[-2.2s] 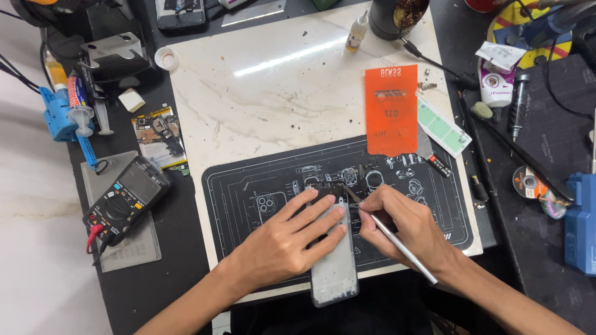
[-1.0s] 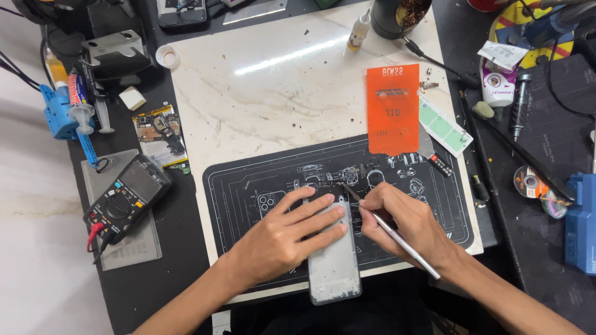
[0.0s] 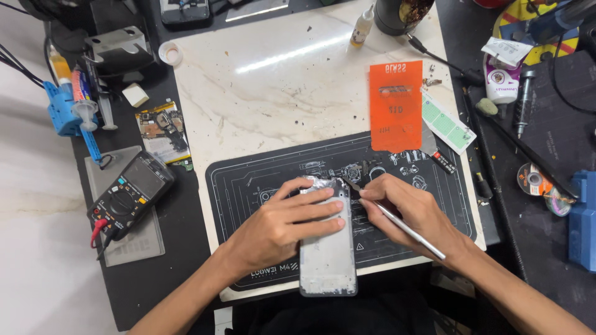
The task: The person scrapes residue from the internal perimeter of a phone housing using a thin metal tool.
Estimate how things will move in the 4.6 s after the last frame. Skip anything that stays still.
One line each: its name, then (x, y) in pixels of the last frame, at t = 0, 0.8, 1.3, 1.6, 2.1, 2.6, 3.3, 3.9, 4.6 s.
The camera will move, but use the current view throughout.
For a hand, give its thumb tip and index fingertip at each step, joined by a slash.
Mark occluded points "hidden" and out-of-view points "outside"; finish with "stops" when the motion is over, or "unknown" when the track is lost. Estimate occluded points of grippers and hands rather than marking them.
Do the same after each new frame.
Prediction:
phone housing with silver inner plate: (326, 238) (338, 248) (343, 268) (342, 271) (342, 266) (343, 258) (345, 274) (345, 262) (341, 238)
thin metal craft knife: (396, 221) (399, 203) (420, 204) (420, 208) (420, 209) (418, 212) (442, 179) (432, 194) (417, 227)
left hand: (322, 229)/(341, 226) (334, 241)/(349, 229) (343, 267)/(358, 258) (342, 272)/(357, 263) (338, 266)/(357, 256) (338, 258)/(359, 248) (342, 271)/(362, 261) (343, 252)/(359, 243) (334, 232)/(352, 220)
right hand: (366, 210)/(367, 197) (372, 189)/(365, 173) (384, 207)/(372, 194) (382, 212)/(375, 204) (382, 209)/(376, 204) (380, 205)/(381, 199) (416, 159)/(418, 155) (394, 182)/(392, 170) (380, 203)/(383, 201)

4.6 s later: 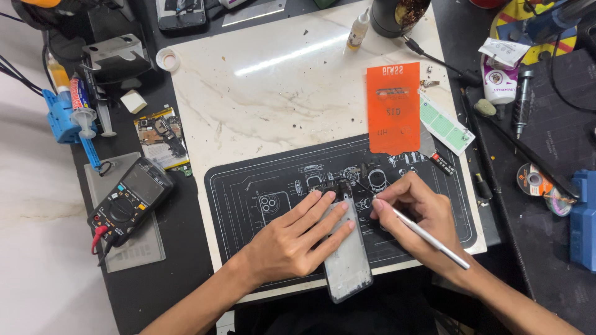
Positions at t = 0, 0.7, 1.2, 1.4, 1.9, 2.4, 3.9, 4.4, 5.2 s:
phone housing with silver inner plate: (340, 242) (342, 242) (341, 242) (342, 241) (341, 248) (339, 256) (312, 199) (308, 204) (306, 197)
thin metal craft knife: (417, 230) (395, 231) (395, 230) (392, 231) (404, 203) (399, 215) (404, 224) (429, 207) (397, 231)
left hand: (333, 236)/(351, 223) (332, 237)/(350, 223) (332, 236)/(350, 224) (331, 237)/(349, 223) (331, 247)/(351, 233) (335, 253)/(354, 242) (356, 227)/(327, 156) (348, 229)/(322, 166) (342, 214)/(315, 159)
right hand: (379, 206)/(383, 203) (363, 212)/(373, 204) (364, 211)/(374, 204) (362, 213)/(370, 203) (373, 191)/(372, 178) (372, 205)/(374, 194) (370, 214)/(375, 199) (395, 196)/(397, 191) (372, 216)/(381, 205)

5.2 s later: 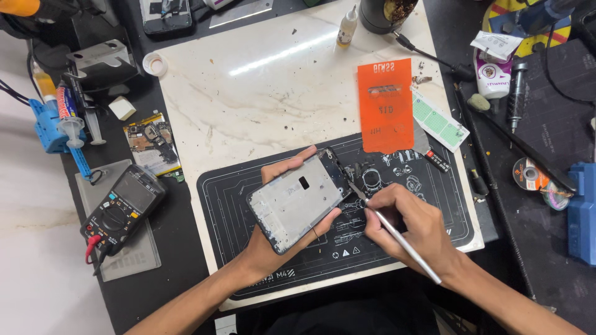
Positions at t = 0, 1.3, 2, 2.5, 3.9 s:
thin metal craft knife: (393, 232) (424, 242) (448, 265) (398, 232) (389, 235)
right hand: (367, 217)/(376, 205) (401, 219)/(405, 211) (431, 234)/(423, 215) (369, 219)/(378, 204) (365, 223)/(377, 216)

